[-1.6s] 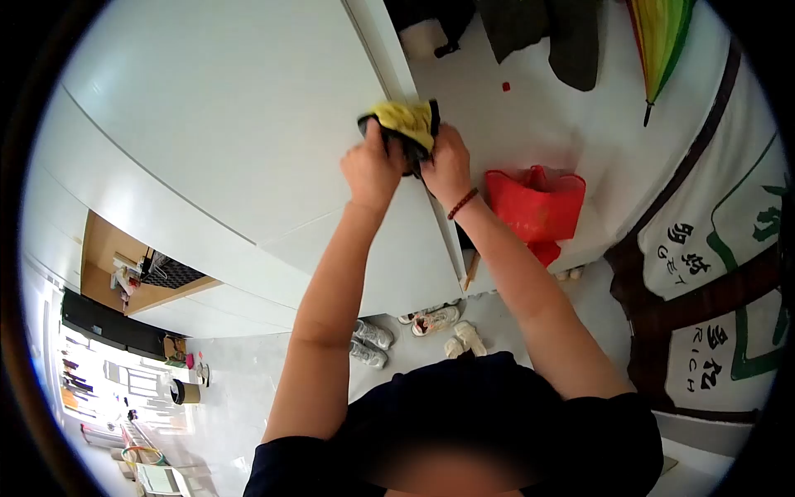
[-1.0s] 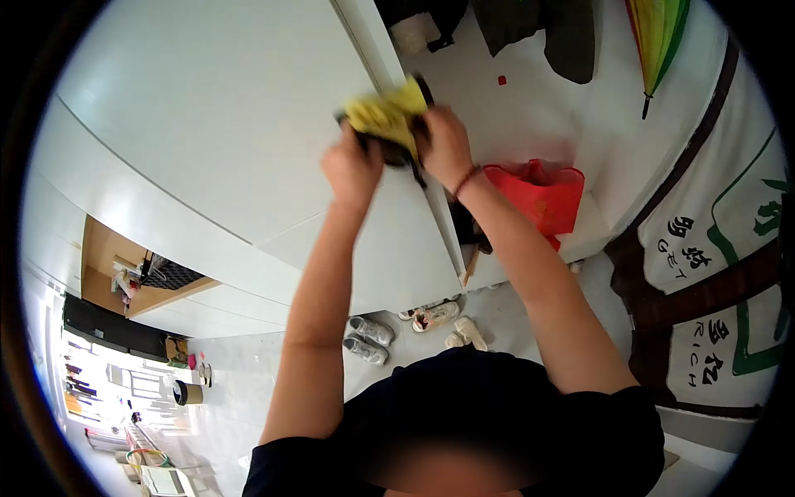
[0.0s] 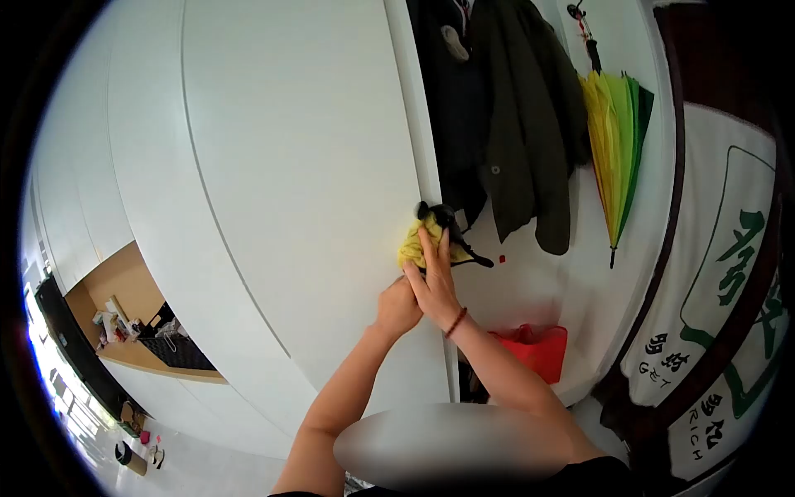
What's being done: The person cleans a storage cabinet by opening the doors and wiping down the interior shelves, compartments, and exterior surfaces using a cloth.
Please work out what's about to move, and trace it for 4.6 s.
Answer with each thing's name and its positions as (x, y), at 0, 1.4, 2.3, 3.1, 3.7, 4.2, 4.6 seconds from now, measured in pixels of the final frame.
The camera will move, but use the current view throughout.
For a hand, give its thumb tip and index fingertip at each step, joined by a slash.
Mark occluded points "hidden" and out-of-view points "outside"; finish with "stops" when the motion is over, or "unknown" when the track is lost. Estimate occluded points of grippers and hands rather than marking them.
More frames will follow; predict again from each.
yellow and grey cleaning cloth: (432, 236) (251, 32) (368, 12) (437, 246) (440, 307) (424, 329) (369, 362)
left hand: (424, 294)/(421, 283) (357, 269)/(357, 241) (373, 273)/(362, 240) (429, 328)/(426, 304) (410, 394)/(404, 377) (404, 472)/(394, 462) (410, 483)/(398, 475)
right hand: (407, 264)/(425, 228) (244, 31)/(248, 29) (357, 30)/outside (441, 260)/(426, 258) (438, 325)/(426, 319) (425, 334)/(407, 332) (380, 379)/(361, 379)

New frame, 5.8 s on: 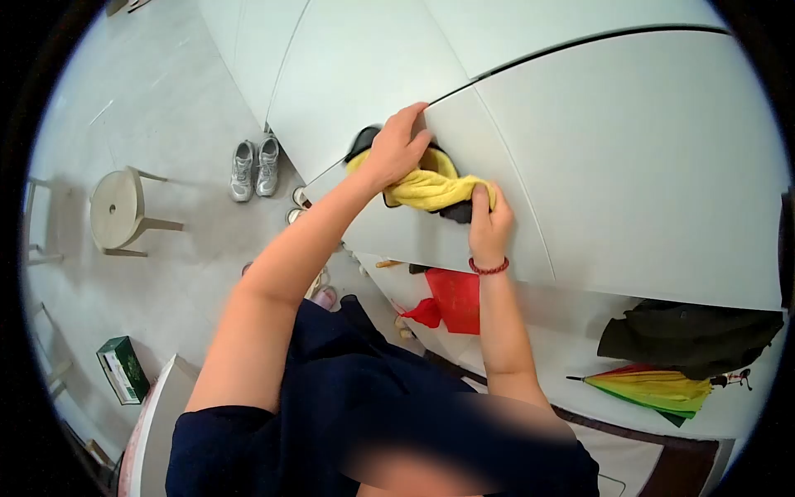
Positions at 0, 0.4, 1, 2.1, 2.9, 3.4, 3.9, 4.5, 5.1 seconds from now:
yellow and grey cleaning cloth: (425, 184) (417, 291) hidden (415, 232) (435, 212) (402, 206) (414, 215) (426, 176) (410, 193)
white right-hinged cabinet door: (453, 174) (429, 245) (425, 296) (434, 224) (379, 210) stops
white left-hinged cabinet door: (354, 75) (354, 75) (354, 75) (354, 75) (354, 75) (361, 115) (336, 66) (229, 114) (222, 122)
left hand: (426, 132)/(423, 106) (380, 218)/(370, 189) (365, 297)/(358, 267) (370, 128)/(378, 116) (434, 78)/(467, 87) (424, 83)/(460, 89) (345, 96)/(377, 88) (208, 76)/(210, 68) (201, 74)/(200, 73)
right hand: (477, 185)/(470, 187) (457, 272)/(454, 269) (456, 303)/(454, 292) (458, 226)/(454, 225) (469, 197)/(461, 203) (453, 185)/(449, 197) (460, 194)/(457, 203) (481, 143)/(481, 150) (455, 163)/(455, 171)

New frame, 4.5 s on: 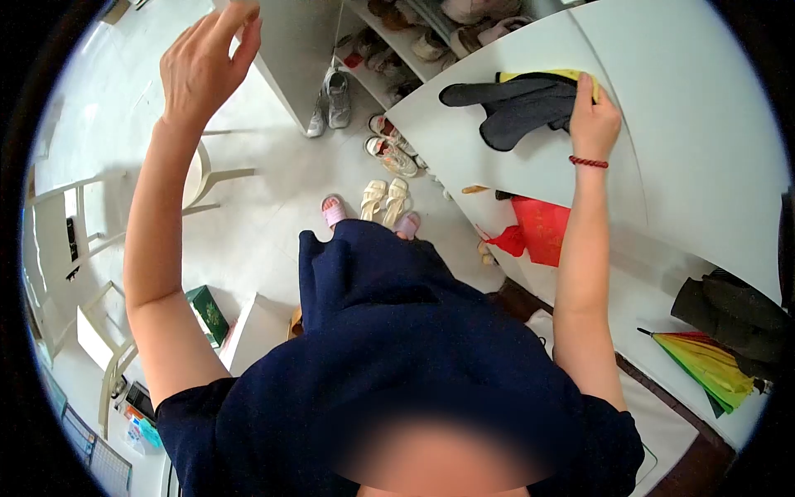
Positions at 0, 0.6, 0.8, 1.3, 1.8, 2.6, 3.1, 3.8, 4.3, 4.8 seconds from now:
yellow and grey cleaning cloth: (524, 106) (509, 124) (499, 143) (503, 148) (318, 69) (310, 107) (328, 123) (298, 146) (270, 136) (265, 139)
white left-hinged cabinet door: (288, 56) (272, 72) (291, 61) (275, 2) outside outside stops
left hand: (253, 23)/(253, 14) (244, 23)/(242, 21) (251, 26)/(252, 12) (242, 22)/(242, 18) (182, 35)/(166, 7) (302, 102)/(311, 105) (322, 119)/(329, 123) (295, 139)/(296, 144) (265, 121)/(259, 116) (248, 122)/(252, 125)
right hand: (584, 75)/(581, 82) (558, 95)/(556, 102) (541, 122)/(547, 129) (532, 138)/(527, 118) (339, 62)/(338, 54) (336, 80)/(348, 73) (342, 59)/(356, 48) (342, 109)/(346, 108) (359, 113)/(370, 110) (389, 81)/(397, 86)

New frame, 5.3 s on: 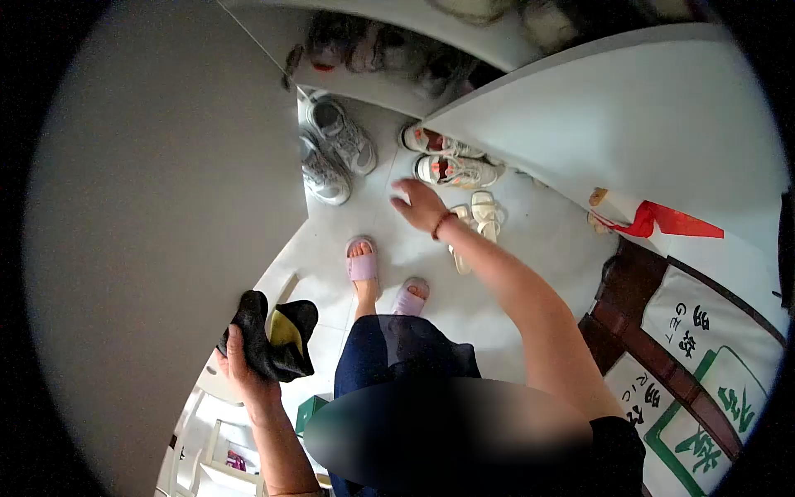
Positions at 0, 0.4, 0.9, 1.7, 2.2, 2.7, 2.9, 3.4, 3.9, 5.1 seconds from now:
yellow and grey cleaning cloth: (273, 337) (257, 448) (259, 485) (261, 492) (275, 491) (275, 486) (275, 489) (276, 481) outside outside
white right-hinged cabinet door: (602, 118) (693, 95) (682, 245) (720, 345) stops
left hand: (230, 329)/(227, 311) (194, 443)/(182, 402) (192, 476)/(182, 424) (198, 473)/(193, 424) (198, 472)/(196, 421) (196, 464)/(200, 413) (196, 469)/(195, 418) (210, 462)/(209, 413) (294, 495)/(284, 426) outside/(328, 480)
right hand: (392, 200)/(394, 184) (573, 90)/(564, 56) (545, 326)/(548, 285) (728, 93)/(674, 95) outside outside outside (732, 124)/(726, 127) unknown

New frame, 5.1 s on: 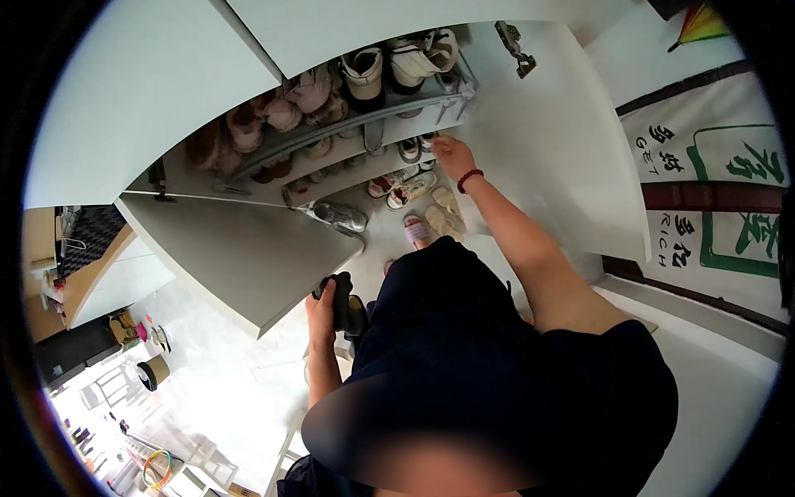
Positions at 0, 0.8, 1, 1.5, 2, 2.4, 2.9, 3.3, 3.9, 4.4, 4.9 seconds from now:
yellow and grey cleaning cloth: (345, 307) (314, 294) (296, 266) (280, 170) (277, 162) (279, 159) (288, 159) (391, 183) (411, 129) (422, 126) (427, 174)
white left-hinged cabinet door: (242, 255) (242, 200) (246, 170) (244, 155) (241, 150) (255, 163) stops
grey slipper: (374, 135) (374, 135) (374, 135) (374, 135) (374, 135) (385, 128) (381, 125) (381, 125) (376, 129) (385, 125) (386, 122)
left hand: (332, 281)/(332, 278) (314, 279)/(297, 253) (298, 245)/(283, 223) (278, 139)/(257, 128) (278, 136)/(256, 131) (278, 136)/(261, 132) (288, 143)/(273, 137) (378, 162)/(378, 158) (376, 136)/(369, 128) (374, 123)/(370, 119) (364, 126)/(362, 120)
right hand: (433, 146)/(433, 144) (309, 254)/(317, 233) (330, 182)/(335, 163) (563, 177)/(557, 165) (365, 175)/(366, 157) (368, 136)/(376, 123) (372, 156)/(373, 148) (394, 173)/(395, 159) (409, 141)/(405, 134) (419, 138)/(420, 128) (433, 158)/(436, 156)

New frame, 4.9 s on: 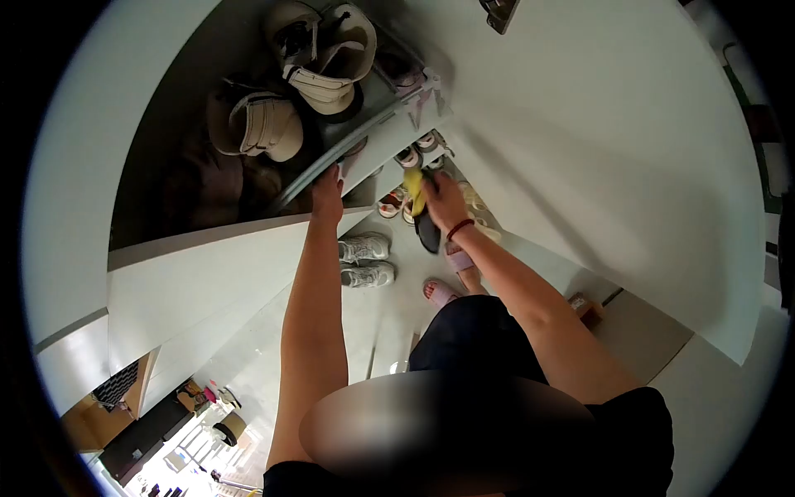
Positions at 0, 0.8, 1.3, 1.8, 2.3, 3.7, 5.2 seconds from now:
yellow and grey cleaning cloth: (422, 207) (518, 289) (603, 330) (575, 343) (584, 335) (329, 253) (363, 380)
white right-hinged cabinet door: (609, 168) (609, 168) (587, 178) (567, 214) (574, 203) (343, 164) (267, 324)
grey slipper: (345, 159) (310, 209) (310, 209) (310, 209) (310, 209) hidden hidden
left hand: (327, 168)/(325, 158) (352, 243)/(354, 232) (394, 339)/(396, 326) (391, 361)/(396, 346) (358, 365)/(361, 350) (233, 256)/(236, 228) (188, 267)/(208, 251)
right hand: (423, 184)/(427, 177) (529, 261)/(526, 265) (606, 305)/(610, 282) (571, 324)/(586, 316) (582, 312)/(596, 310) (263, 234)/(283, 225) (286, 372)/(313, 334)

